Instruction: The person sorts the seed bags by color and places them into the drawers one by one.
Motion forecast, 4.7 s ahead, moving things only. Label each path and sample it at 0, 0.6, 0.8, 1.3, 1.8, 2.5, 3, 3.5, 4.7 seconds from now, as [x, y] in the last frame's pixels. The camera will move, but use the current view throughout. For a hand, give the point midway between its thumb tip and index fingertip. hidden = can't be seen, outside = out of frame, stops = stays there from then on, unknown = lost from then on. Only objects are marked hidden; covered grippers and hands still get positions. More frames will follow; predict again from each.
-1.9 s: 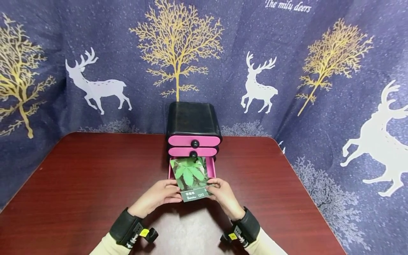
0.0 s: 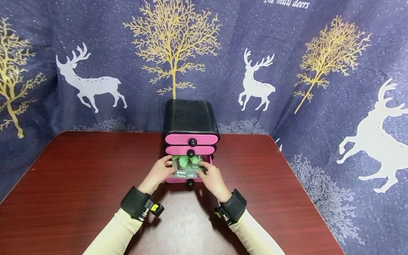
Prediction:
pink drawer with black knob: [189, 173] [189, 173] [189, 173] [189, 173] [189, 173] [189, 173] [188, 173] [188, 172] [188, 160]
left hand: [173, 163] [172, 164] [174, 165] [179, 167] [174, 150] [172, 131] stops
right hand: [196, 168] [195, 165] [196, 166] [197, 171] [196, 166] [193, 190] [186, 186] [187, 185] [186, 165]

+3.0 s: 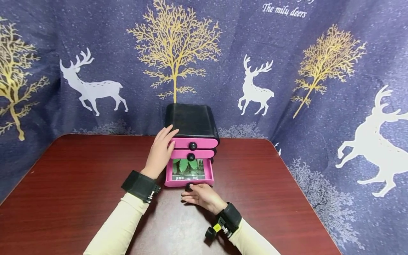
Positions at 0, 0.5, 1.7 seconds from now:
pink drawer with black knob: [189, 176] [189, 175] [189, 164]
right hand: [186, 189] [187, 188] [186, 168]

